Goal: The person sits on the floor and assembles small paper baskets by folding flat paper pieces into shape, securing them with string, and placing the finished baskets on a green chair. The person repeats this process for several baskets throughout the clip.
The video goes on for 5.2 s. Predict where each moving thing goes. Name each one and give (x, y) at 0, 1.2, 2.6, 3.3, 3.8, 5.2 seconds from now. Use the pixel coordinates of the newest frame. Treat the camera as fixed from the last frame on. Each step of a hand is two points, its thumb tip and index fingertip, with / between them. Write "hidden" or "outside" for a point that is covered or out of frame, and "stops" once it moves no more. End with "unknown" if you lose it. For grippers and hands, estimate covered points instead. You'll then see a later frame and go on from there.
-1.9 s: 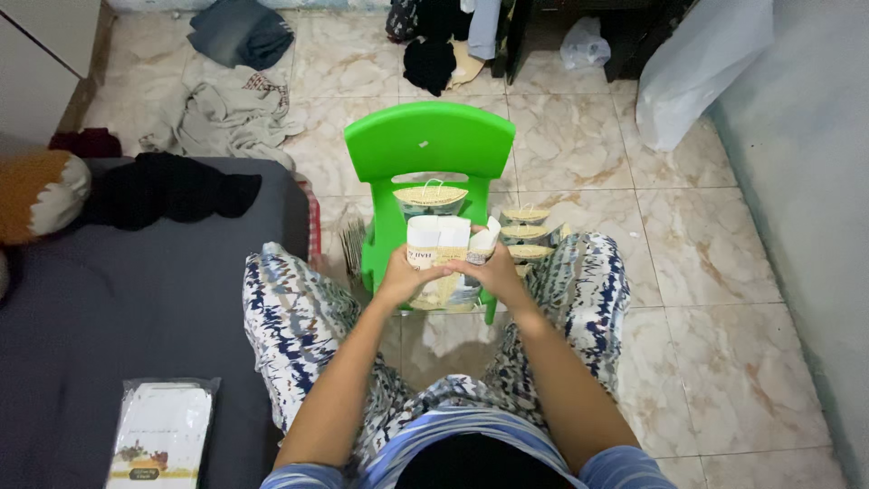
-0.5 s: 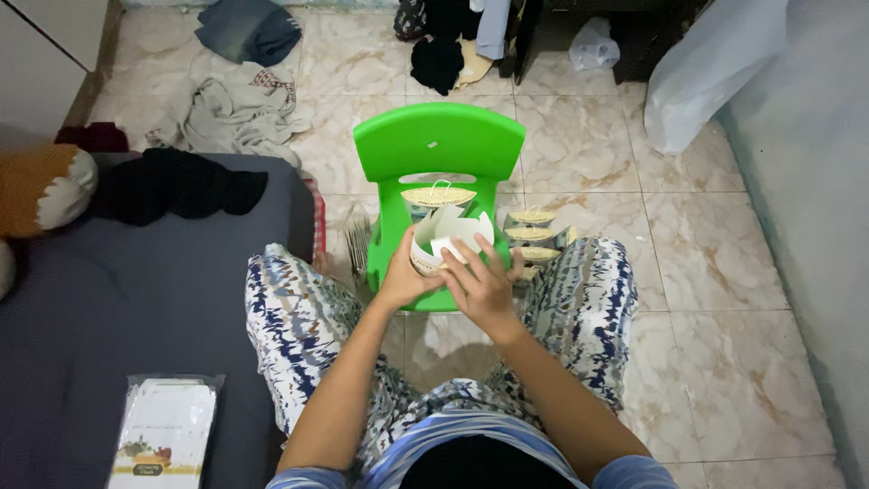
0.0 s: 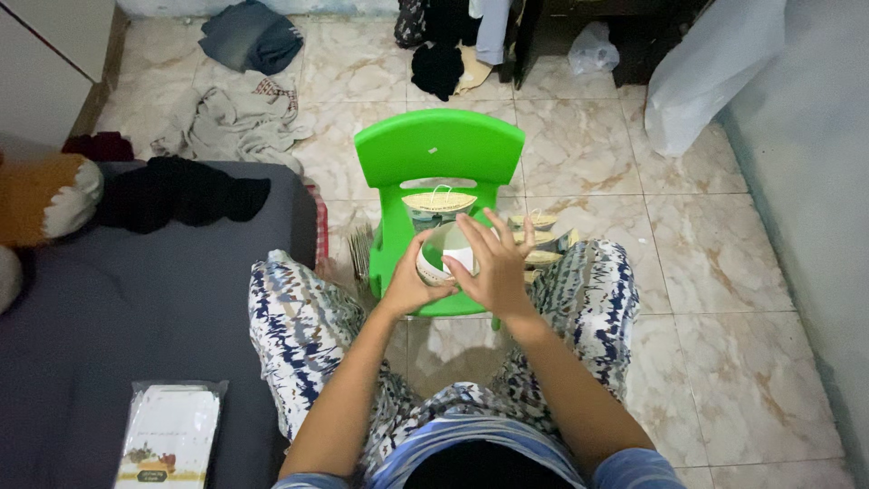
left hand: (457, 290)/(437, 233) (458, 277)/(410, 228) (438, 259)/(431, 248) (437, 253)/(422, 246) (442, 258)/(421, 257) (459, 272)/(425, 238)
right hand: (444, 258)/(459, 217) (468, 267)/(495, 226) (464, 263)/(474, 254) (460, 252)/(467, 251) (472, 249)/(481, 254) (435, 282)/(487, 229)

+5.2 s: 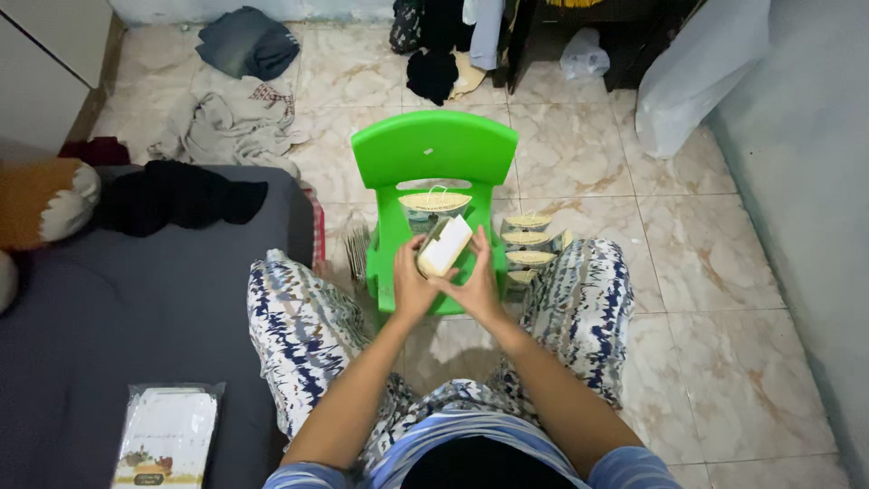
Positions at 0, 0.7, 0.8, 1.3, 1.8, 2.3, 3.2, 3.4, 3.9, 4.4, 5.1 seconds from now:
printed paper basket with string handles: (443, 249) (449, 264) (448, 265) (448, 266) (448, 265) (448, 267) (441, 256) stops
left hand: (455, 272)/(422, 238) (455, 287)/(418, 229) (455, 280)/(422, 231) (455, 278)/(435, 249) (443, 270)/(432, 258) (444, 275)/(435, 244) (443, 278)/(437, 245) (440, 280)/(438, 246) (444, 280)/(442, 248) (440, 278)/(436, 244) (441, 279)/(443, 251)
right hand: (431, 282)/(483, 230) (460, 282)/(457, 254) (461, 273)/(461, 255) (458, 275)/(455, 259) (456, 264)/(466, 237) (452, 266)/(464, 242) (457, 265)/(469, 264) (457, 271)/(468, 264) (455, 265)/(475, 259) (456, 264)/(466, 258) (459, 264)/(467, 255)

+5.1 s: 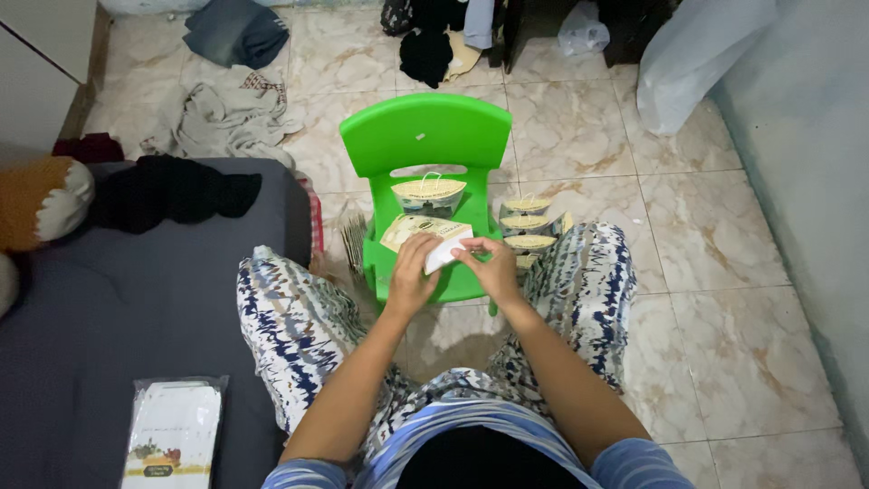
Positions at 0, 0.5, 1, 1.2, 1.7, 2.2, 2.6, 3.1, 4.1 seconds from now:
printed paper basket with string handles: (433, 243) (448, 246) (447, 252) (446, 252) (451, 258) (458, 244) (467, 242) (431, 242) (441, 245)
left hand: (437, 268)/(437, 240) (444, 269)/(431, 231) (446, 271)/(434, 231) (445, 271)/(436, 234) (447, 277)/(442, 242) (446, 281)/(439, 246) (463, 289)/(449, 250) (455, 276)/(407, 226) (426, 268)/(417, 233)
right hand: (455, 252)/(463, 243) (455, 258)/(475, 215) (455, 254)/(465, 231) (453, 256)/(463, 231) (448, 265)/(466, 239) (503, 227)/(483, 235) (478, 246)/(481, 229) (437, 284)/(451, 233) (463, 262)/(465, 234)

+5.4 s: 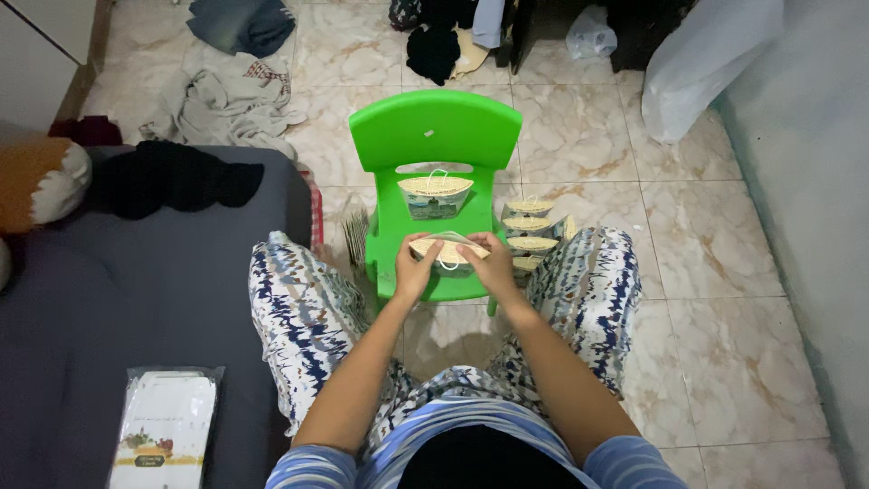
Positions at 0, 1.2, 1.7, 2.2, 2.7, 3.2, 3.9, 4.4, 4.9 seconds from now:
printed paper basket with string handles: (448, 254) (446, 253) (445, 254) (443, 251) (445, 253) (449, 254) (452, 262) (455, 273) (450, 270)
left hand: (439, 244)/(428, 236) (426, 246)/(430, 232) (425, 249)/(431, 239) (435, 246)/(430, 234) (419, 241)/(419, 223) (439, 257)/(439, 237) (436, 244)/(437, 240) (453, 263)/(448, 251) (447, 258)/(444, 251)
right hand: (459, 248)/(468, 239) (472, 244)/(468, 223) (470, 245)/(461, 240) (475, 260)/(465, 237) (478, 263)/(466, 240) (462, 258)/(464, 251) (462, 251)/(462, 246) (461, 251)/(471, 232) (456, 257)/(463, 250)

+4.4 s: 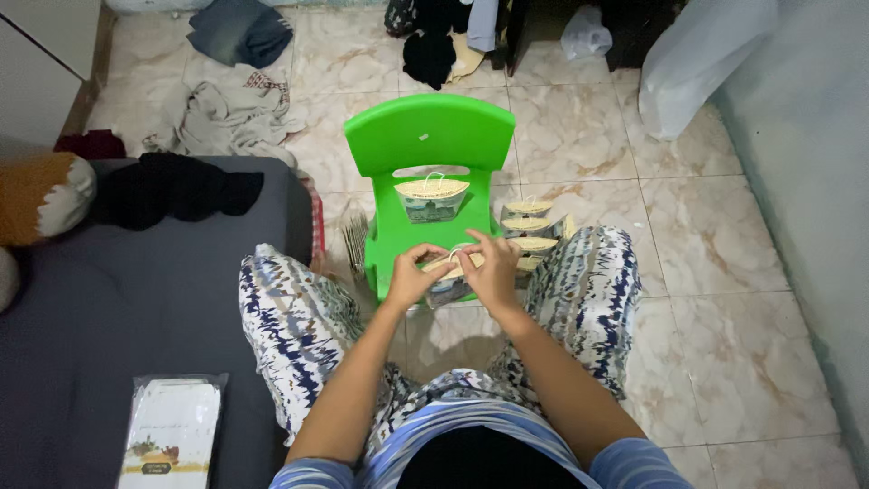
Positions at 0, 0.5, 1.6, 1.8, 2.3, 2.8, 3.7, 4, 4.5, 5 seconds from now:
printed paper basket with string handles: (452, 276) (447, 272) (462, 272) (464, 274) (456, 263) (446, 260) stops
left hand: (450, 266)/(445, 254) (444, 261)/(441, 254) (436, 264)/(448, 260) (444, 269)/(452, 263) (446, 278)/(450, 248) (439, 274)/(434, 254) (417, 242)/(423, 235) (429, 248)/(430, 243) (434, 252)/(433, 248) (441, 252)/(437, 246)
right hand: (458, 253)/(467, 234) (453, 259)/(460, 253) (463, 245)/(457, 227) (464, 242)/(466, 235) (477, 252)/(477, 226) (467, 273)/(465, 261) (454, 280)/(456, 251) (446, 279)/(453, 252) (452, 257)/(455, 239) (453, 261)/(453, 256)

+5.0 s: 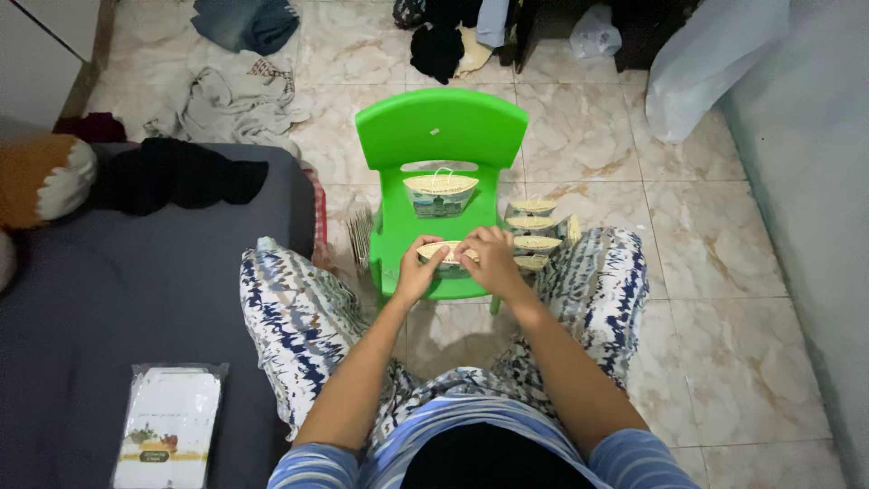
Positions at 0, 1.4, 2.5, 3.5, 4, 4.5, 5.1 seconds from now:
printed paper basket with string handles: (449, 258) (445, 232) (441, 215) (434, 194) stops
left hand: (446, 249)/(442, 243) (429, 223)/(426, 218) (423, 218)/(400, 213) (340, 201)/(329, 196) (333, 206)/(326, 200) (337, 211)/(329, 205) (367, 244)/(364, 244)
right hand: (458, 258)/(458, 254) (458, 246)/(473, 223) (461, 234)/(485, 214) (358, 241)/(357, 242) (351, 250)/(354, 243) (343, 243)/(360, 238) (360, 230)/(363, 208)

